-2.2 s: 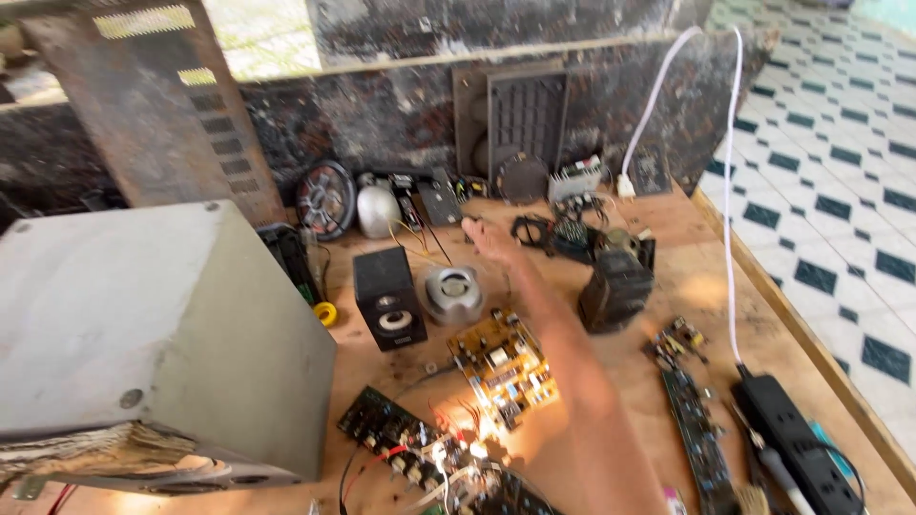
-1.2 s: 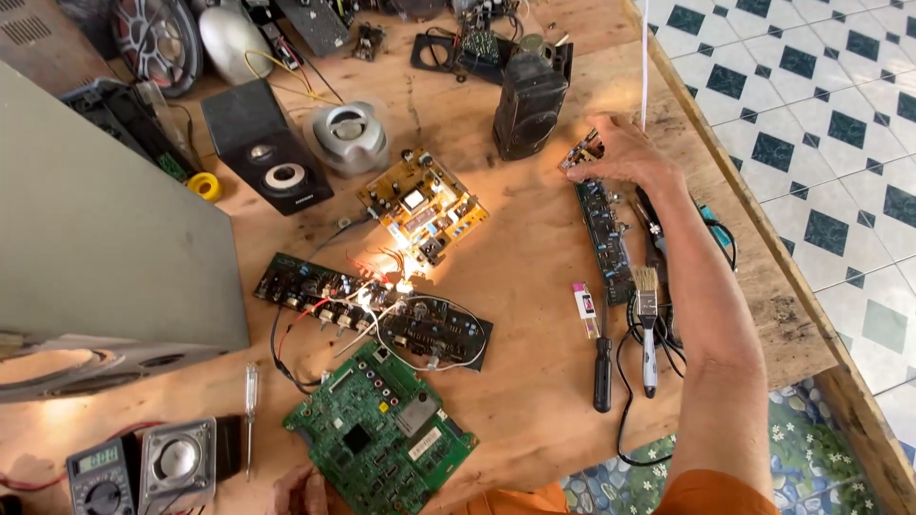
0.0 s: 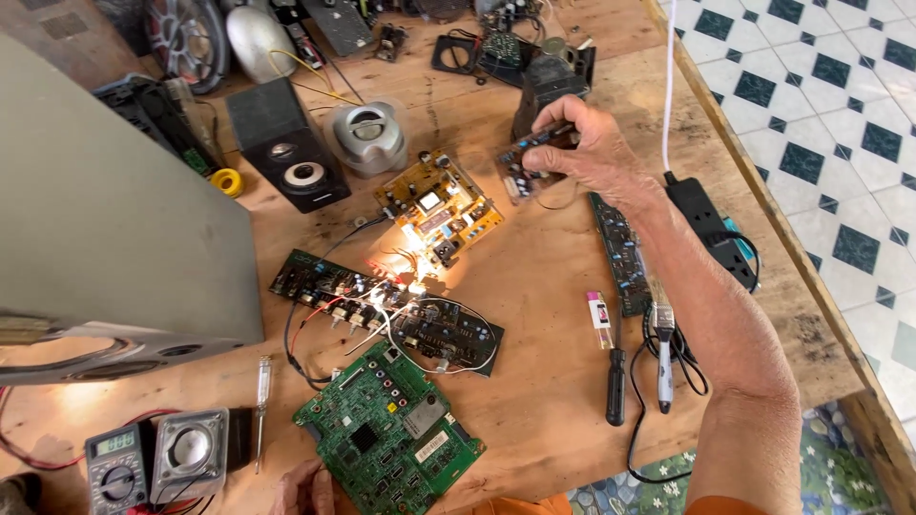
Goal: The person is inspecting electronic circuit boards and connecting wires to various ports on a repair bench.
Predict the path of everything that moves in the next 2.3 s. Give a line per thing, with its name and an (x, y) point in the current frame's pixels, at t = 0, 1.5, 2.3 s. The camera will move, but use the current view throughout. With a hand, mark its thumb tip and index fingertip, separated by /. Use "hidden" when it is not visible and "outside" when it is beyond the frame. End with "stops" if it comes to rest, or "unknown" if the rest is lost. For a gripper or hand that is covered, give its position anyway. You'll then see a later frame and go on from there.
small circuit board with yellow parts: (532, 157) (375, 66) (375, 66)
right hand: (526, 158)/(538, 134) (574, 191)/(572, 171) (611, 275)/(643, 227)

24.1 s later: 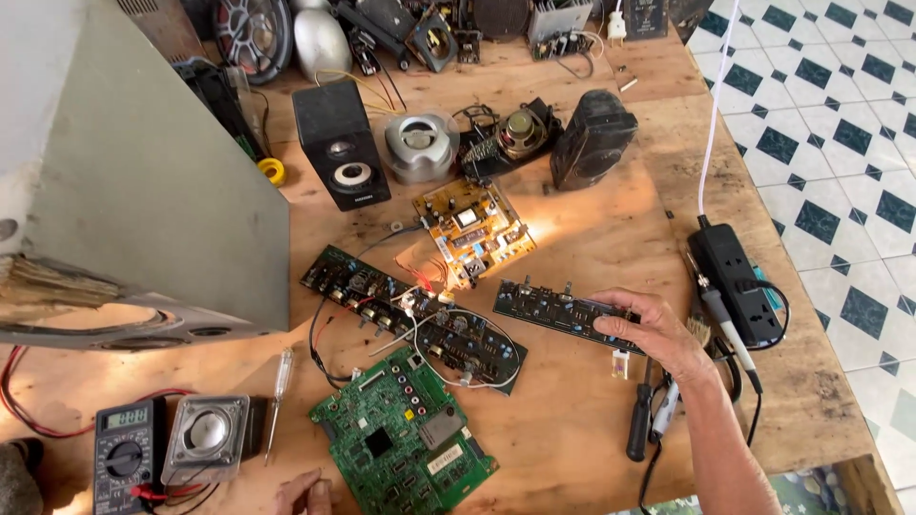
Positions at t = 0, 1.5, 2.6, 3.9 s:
dusty black rounded speaker: (591, 140) (605, 137) (609, 146) (609, 146)
yellow power circuit board: (474, 229) (474, 229) (474, 229) (456, 267)
right hand: (597, 323)/(586, 303) (569, 173)/(662, 132) (488, 176)/(511, 133) (497, 260)/(484, 220)

